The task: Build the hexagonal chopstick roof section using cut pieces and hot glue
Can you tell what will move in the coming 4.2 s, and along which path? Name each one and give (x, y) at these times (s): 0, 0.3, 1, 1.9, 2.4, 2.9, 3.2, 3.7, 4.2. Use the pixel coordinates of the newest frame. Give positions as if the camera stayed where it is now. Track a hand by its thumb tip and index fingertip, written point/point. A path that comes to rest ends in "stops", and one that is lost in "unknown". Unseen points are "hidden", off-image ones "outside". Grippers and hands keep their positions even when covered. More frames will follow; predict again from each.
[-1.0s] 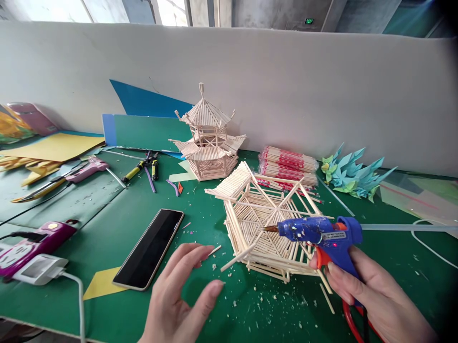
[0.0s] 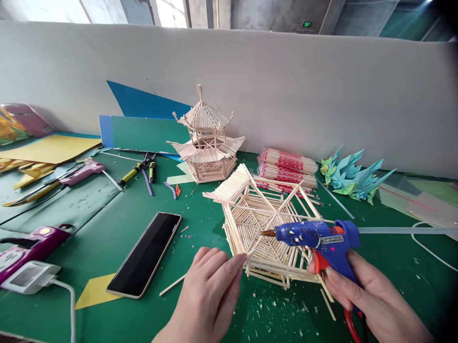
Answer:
blue hot glue gun: (326, 241) (324, 241) (326, 240) (329, 243) (330, 241) (328, 241) (328, 242) (339, 252) (410, 312)
left hand: (235, 272)/(249, 261) (232, 273)/(253, 259) (233, 278)/(252, 263) (239, 278)/(246, 252) (242, 265)/(253, 257) (242, 266)/(253, 259) (241, 265)/(252, 259) (249, 274)/(256, 262) (204, 286)/(216, 261)
right hand: (327, 263)/(316, 264) (329, 265)/(317, 266) (328, 263)/(319, 266) (329, 266)/(323, 272) (327, 265)/(325, 276) (328, 264)/(317, 266) (328, 264)/(317, 267) (337, 270)/(329, 273) (382, 296)/(362, 281)

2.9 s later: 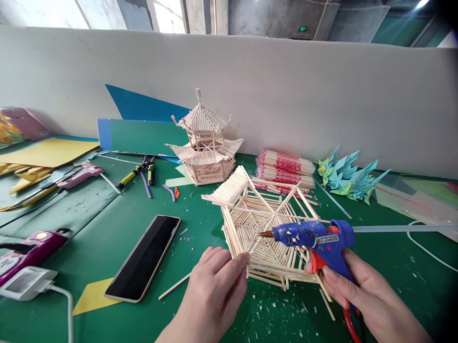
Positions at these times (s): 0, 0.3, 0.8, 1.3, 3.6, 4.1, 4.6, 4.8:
blue hot glue gun: (322, 240) (322, 240) (331, 241) (379, 259) (382, 273) (380, 259) stops
left hand: (242, 267)/(252, 260) (240, 266)/(251, 260) (248, 275)/(255, 263) (204, 288)/(216, 262) (242, 277)/(245, 260) (234, 278)/(237, 258) (236, 277)/(245, 261) (236, 275)/(249, 264)
right hand: (325, 263)/(315, 266) (326, 264)/(315, 267) (335, 269)/(327, 273) (378, 294)/(359, 280) (386, 290)/(380, 292) (382, 274)/(389, 279) unknown

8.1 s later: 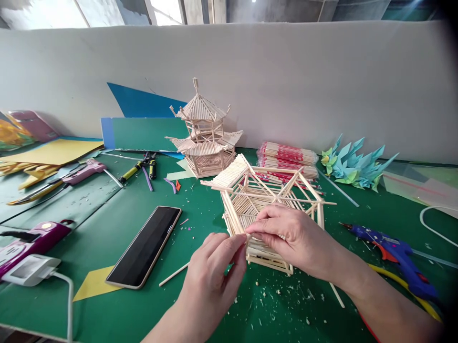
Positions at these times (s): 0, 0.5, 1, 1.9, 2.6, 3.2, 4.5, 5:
left hand: (242, 250)/(250, 242) (244, 250)/(252, 246) (243, 251)/(252, 247) (233, 258)/(241, 249) (236, 256)/(237, 240) (239, 250)/(245, 246) (244, 251)/(248, 241) (248, 251)/(251, 260)
right hand: (254, 233)/(242, 237) (256, 234)/(243, 239) (256, 235)/(243, 241) (254, 234)/(244, 242) (255, 235)/(242, 241) (256, 234)/(250, 246) (385, 237)/(393, 216) (325, 242)/(314, 230)

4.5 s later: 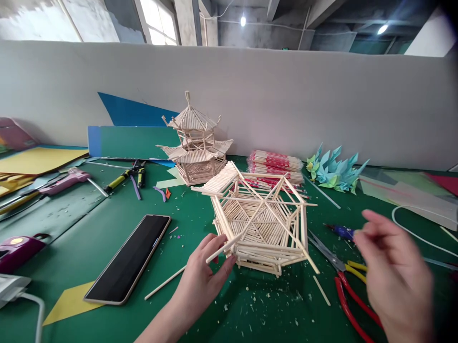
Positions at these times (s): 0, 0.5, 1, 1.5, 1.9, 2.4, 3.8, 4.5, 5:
hexagonal chopstick roof section: (258, 220) (259, 220) (258, 221) (260, 225) (262, 229) (267, 228) (245, 210) stops
left hand: (234, 255)/(237, 245) (237, 254)/(241, 264) (236, 256)/(241, 261) (226, 250)/(232, 253) (219, 242)/(226, 240) (222, 232)/(227, 236) (269, 294)/(268, 262) (226, 257)/(224, 244) (226, 272)/(221, 249)
right hand: (357, 233)/(364, 213) (308, 241)/(300, 231) (309, 239)/(298, 229) (299, 253)/(289, 245) (280, 269)/(277, 267) (275, 268)/(275, 264) (313, 200)/(311, 197) (273, 247)/(275, 244) (295, 248)/(303, 237)

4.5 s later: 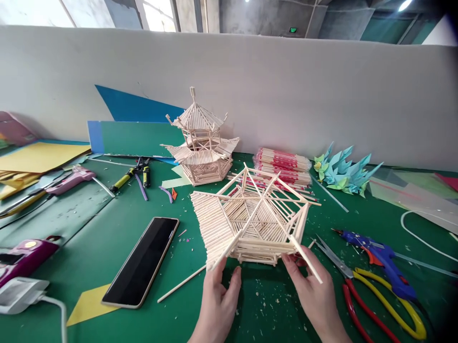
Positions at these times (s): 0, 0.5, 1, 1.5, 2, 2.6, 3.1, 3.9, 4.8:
long wooden chopstick: (190, 277) (190, 277) (190, 277) (190, 277) (190, 277) (190, 277) (190, 277) (190, 277) (203, 262)
scissors with red and yellow handles: (363, 290) (363, 290) (363, 290) (363, 290) (363, 290) (363, 290) (363, 290) (363, 290) (369, 267)
left hand: (238, 266)/(234, 251) (238, 279)/(231, 257) (201, 274)/(200, 255) (200, 271)/(201, 260) unknown
right hand: (284, 256)/(286, 252) (307, 259)/(314, 246) (316, 266)/(327, 252) (306, 242)/(303, 234) (310, 244)/(310, 231) (314, 245)/(313, 240) (312, 242)/(312, 242) (356, 282)/(358, 273) (385, 271)/(384, 268)

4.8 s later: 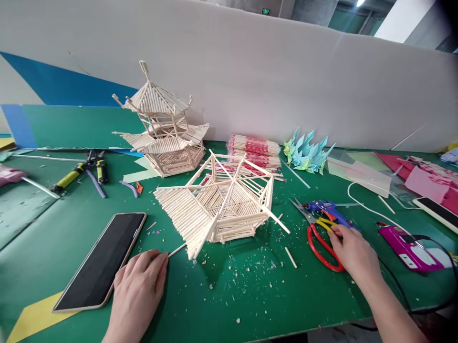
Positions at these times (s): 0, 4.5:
long wooden chopstick: (174, 252) (208, 271)
scissors with red and yellow handles: (321, 232) (307, 227)
left hand: (164, 260)/(166, 257) (216, 261)/(218, 280)
right hand: (331, 232)/(331, 230) (214, 250)/(216, 267)

